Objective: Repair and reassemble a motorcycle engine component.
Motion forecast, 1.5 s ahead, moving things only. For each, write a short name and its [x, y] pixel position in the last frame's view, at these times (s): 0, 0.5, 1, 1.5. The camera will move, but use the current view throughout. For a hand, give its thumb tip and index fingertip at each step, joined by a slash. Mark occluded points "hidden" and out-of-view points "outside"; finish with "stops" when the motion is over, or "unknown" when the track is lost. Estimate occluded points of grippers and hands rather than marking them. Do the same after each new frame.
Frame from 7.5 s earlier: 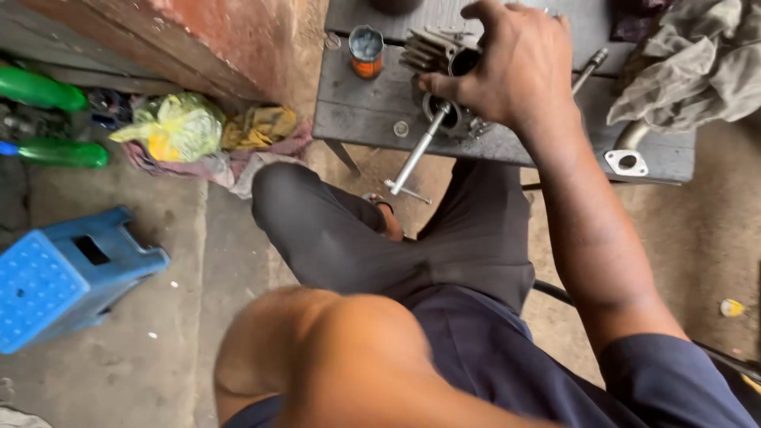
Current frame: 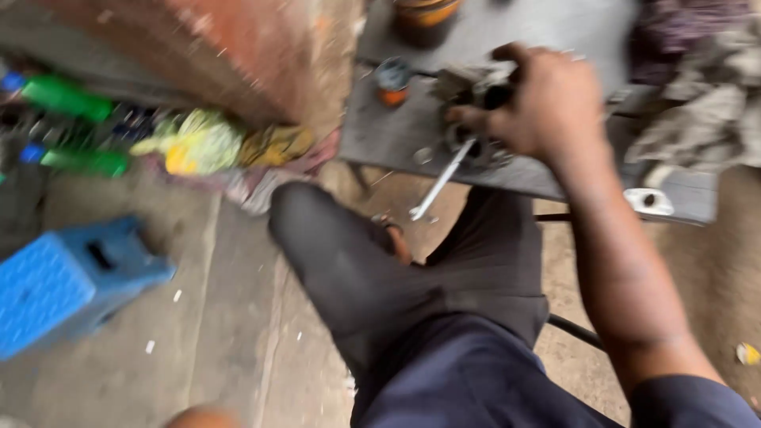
left hand: [311, 309]/[292, 269] [376, 205]/[373, 166] [427, 244]/[416, 219] [421, 236]/[418, 217]
right hand: [451, 123]/[504, 59] [450, 122]/[490, 68] [458, 112]/[496, 59] [443, 141]/[477, 51]

